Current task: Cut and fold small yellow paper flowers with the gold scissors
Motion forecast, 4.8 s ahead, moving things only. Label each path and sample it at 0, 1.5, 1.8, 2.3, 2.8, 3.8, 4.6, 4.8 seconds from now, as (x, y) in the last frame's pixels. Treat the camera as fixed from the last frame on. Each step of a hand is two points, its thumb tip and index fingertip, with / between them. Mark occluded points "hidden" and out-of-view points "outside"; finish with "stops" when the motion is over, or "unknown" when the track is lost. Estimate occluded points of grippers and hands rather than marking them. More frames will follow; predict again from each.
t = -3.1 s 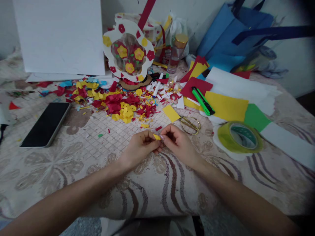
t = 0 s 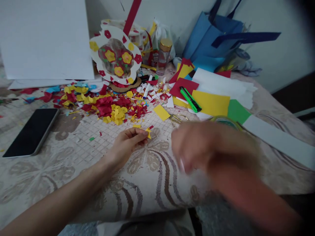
left hand: (148, 134)/(145, 137) (151, 139)/(150, 141) (151, 140)/(150, 141) (151, 138)/(150, 142) (154, 141)/(151, 142) (154, 140)/(151, 140) (152, 138)/(150, 141) (153, 139)/(150, 143)

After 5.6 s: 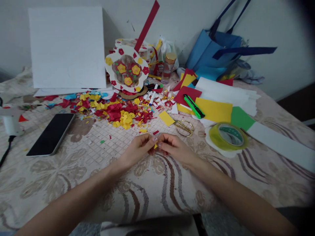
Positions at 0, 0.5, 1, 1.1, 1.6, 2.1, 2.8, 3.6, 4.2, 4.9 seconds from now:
small folded yellow paper: (156, 146) (155, 137) (157, 137) (157, 138) (153, 133) (148, 129) (149, 131) (148, 132) stops
gold scissors: (182, 126) (181, 124) (182, 117) (170, 125) (164, 133) (160, 145) (159, 144) (161, 144) stops
left hand: (158, 140)/(154, 148) (157, 138)/(154, 144) (158, 138)/(154, 145) (159, 140)/(155, 146) (154, 134)/(152, 139) (150, 130)/(147, 135) (150, 132)/(148, 136) stops
right hand: (156, 144)/(159, 147) (183, 127)/(185, 126) (174, 128)/(175, 128) (164, 134)/(165, 137) (159, 144)/(160, 142) (156, 153)/(164, 155) (156, 149)/(164, 156) (157, 151)/(168, 157) stops

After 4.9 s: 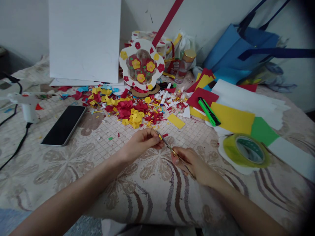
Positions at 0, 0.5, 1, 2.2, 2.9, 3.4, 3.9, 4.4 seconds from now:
gold scissors: (174, 152) (173, 152) (174, 152) (178, 153) (181, 148) (182, 152) (179, 154) (178, 155)
right hand: (168, 158)/(179, 165) (167, 159)/(179, 165) (168, 159)/(180, 165) (174, 160)/(187, 165) (179, 157)/(186, 160) (179, 160)/(192, 163) (176, 162)/(190, 164) (175, 162)/(189, 165)

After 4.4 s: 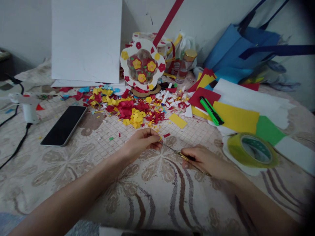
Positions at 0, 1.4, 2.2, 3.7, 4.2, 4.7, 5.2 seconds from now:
small folded yellow paper: (161, 138) (159, 132) stops
right hand: (178, 162)/(193, 166) (177, 156)/(188, 160) (179, 158)/(189, 161) (177, 156)/(188, 161) (176, 155)/(187, 160) (177, 157)/(187, 161) (177, 159)/(192, 164)

